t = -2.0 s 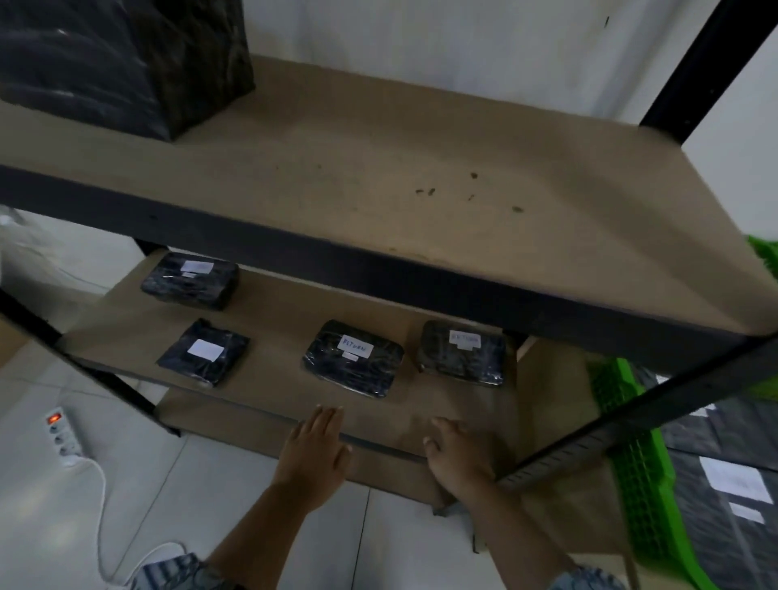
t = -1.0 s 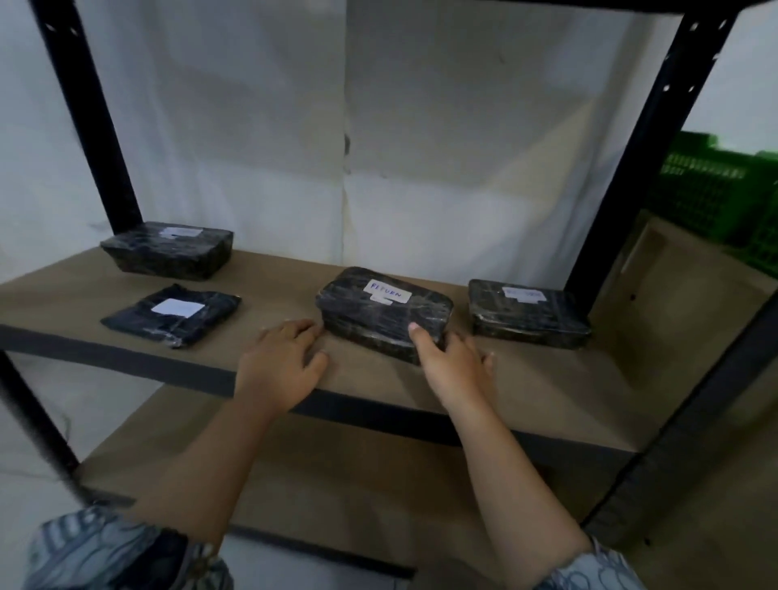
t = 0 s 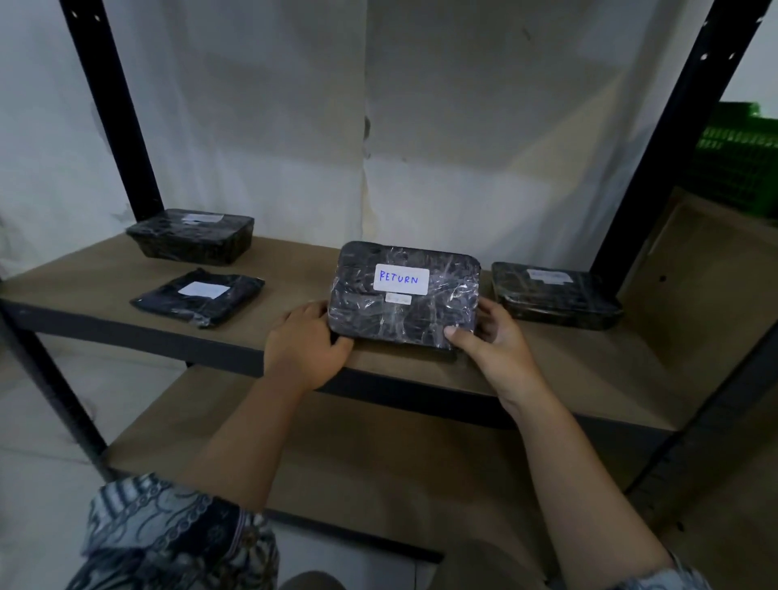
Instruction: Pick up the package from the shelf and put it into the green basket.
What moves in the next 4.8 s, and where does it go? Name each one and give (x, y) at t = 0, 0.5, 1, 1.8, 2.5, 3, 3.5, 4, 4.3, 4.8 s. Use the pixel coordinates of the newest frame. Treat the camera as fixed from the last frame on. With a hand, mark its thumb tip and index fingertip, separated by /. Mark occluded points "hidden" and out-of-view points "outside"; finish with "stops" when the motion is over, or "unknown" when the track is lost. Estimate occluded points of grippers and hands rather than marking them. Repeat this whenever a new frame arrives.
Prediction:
black wrapped box with RETURN label: (405, 294) (413, 282) (455, 239) hidden hidden outside outside outside outside outside
left hand: (350, 323)/(340, 308) (353, 322)/(344, 310) (339, 336)/(331, 333) unknown
right hand: (442, 329)/(463, 295) (469, 304)/(472, 290) (528, 274)/(521, 281) unknown

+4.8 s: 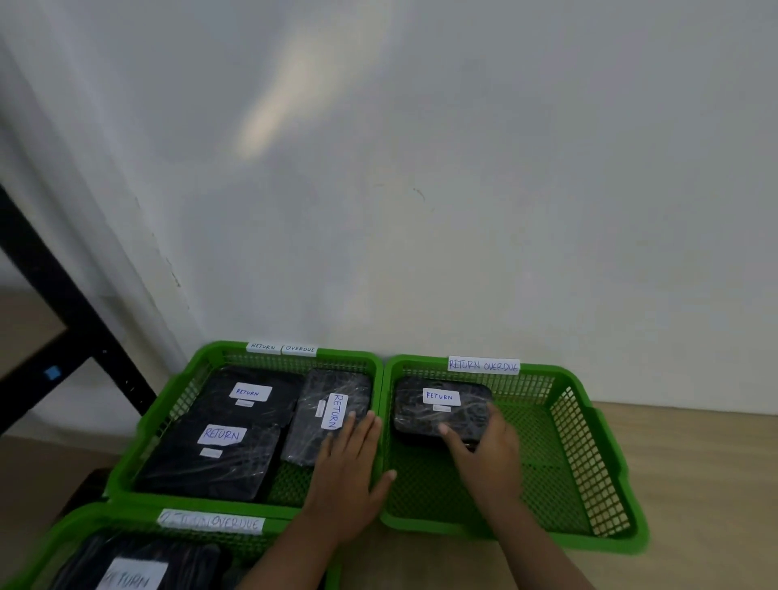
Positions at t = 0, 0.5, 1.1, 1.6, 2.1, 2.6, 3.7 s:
black wrapped box with RETURN label: (441, 409) (435, 427) stops
left hand: (392, 466)/(375, 409) outside/(212, 537) outside outside outside outside outside/(3, 560)
right hand: (441, 423)/(489, 404) outside/(267, 524) outside outside outside outside/(38, 557) (74, 543)/(133, 512)

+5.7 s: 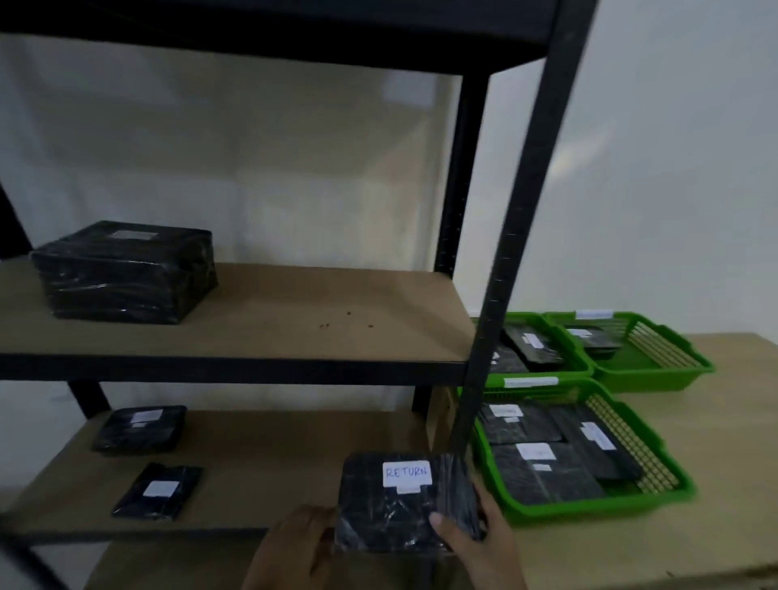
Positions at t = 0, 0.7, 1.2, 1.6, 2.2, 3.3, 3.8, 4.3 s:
black wrapped box with RETURN label: (405, 501) (677, 529) (768, 447) (706, 385) (627, 342) (606, 361) stops
left hand: (337, 532)/(341, 502) (552, 523)/(554, 471) (680, 435)/(668, 402) (648, 396)/(637, 371) (593, 359)/(577, 334) (602, 354)/(576, 339) (613, 369)/(581, 350) (574, 476)/(536, 445)
right hand: (420, 520)/(458, 470) (725, 572)/(758, 537) outside (737, 392)/(754, 376) (647, 338)/(658, 327) (631, 351)/(632, 347) (636, 362)/(621, 363) (573, 455)/(552, 438)

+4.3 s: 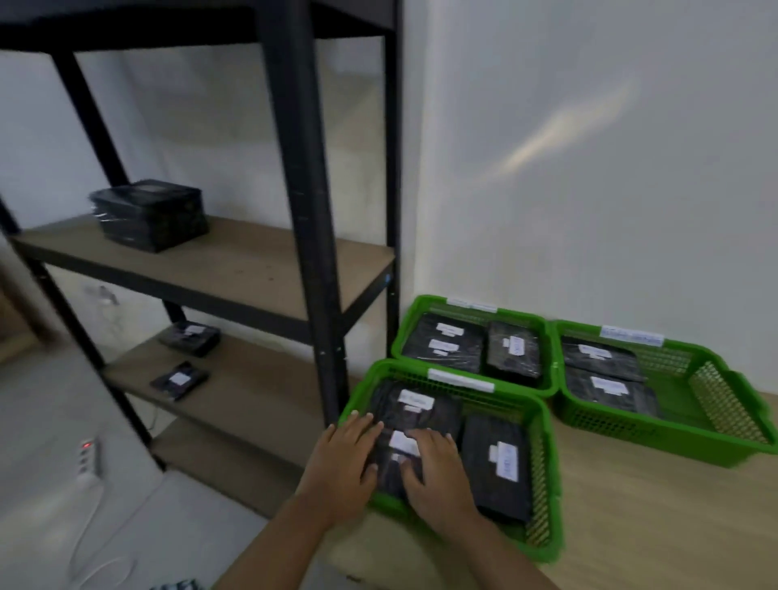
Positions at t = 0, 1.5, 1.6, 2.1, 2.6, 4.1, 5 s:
flat black pouch with white label: (179, 380) (179, 380) (179, 380) (179, 380) (182, 378) (205, 378) (210, 379)
left hand: (376, 464)/(380, 428) (114, 380)/(129, 354) (105, 376)/(122, 351) (132, 378)/(146, 362) (160, 374)/(172, 370) (157, 376)/(171, 372) (149, 371)/(167, 356)
right hand: (400, 449)/(399, 428) (153, 384)/(174, 371) (147, 383)/(170, 373) (164, 385)/(187, 378) (179, 382)/(214, 375) (204, 381)/(220, 369) (193, 339)/(214, 342)

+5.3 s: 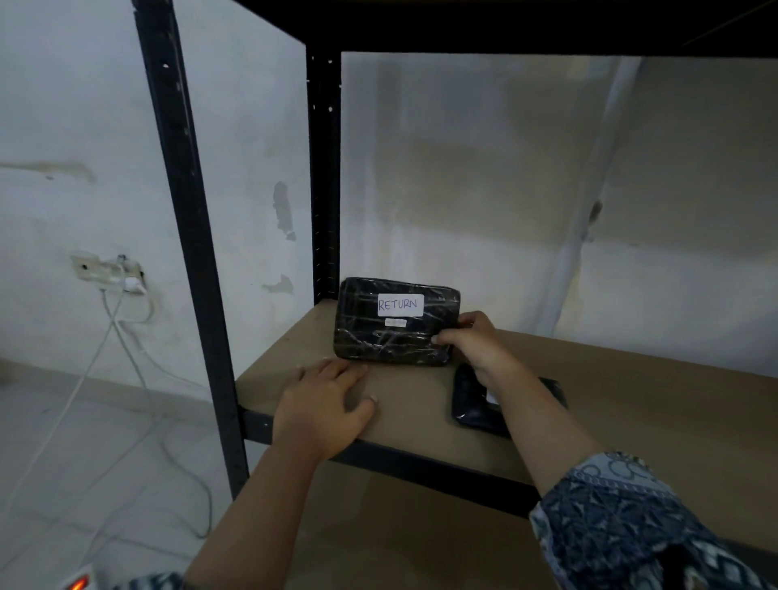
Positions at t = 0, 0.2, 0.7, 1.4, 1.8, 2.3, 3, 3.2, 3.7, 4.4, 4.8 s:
black wrapped box with RETURN label: (396, 321) (396, 323) (400, 316) (468, 320) (597, 290) hidden hidden hidden hidden outside outside
left hand: (373, 393)/(367, 359) (373, 394)/(367, 359) (375, 393)/(368, 361) (371, 368)/(360, 359) (508, 354)/(481, 312) unknown
right hand: (431, 340)/(451, 323) (434, 349)/(449, 318) (437, 328)/(448, 305) (534, 311)/(516, 316) (710, 273)/(695, 285) unknown

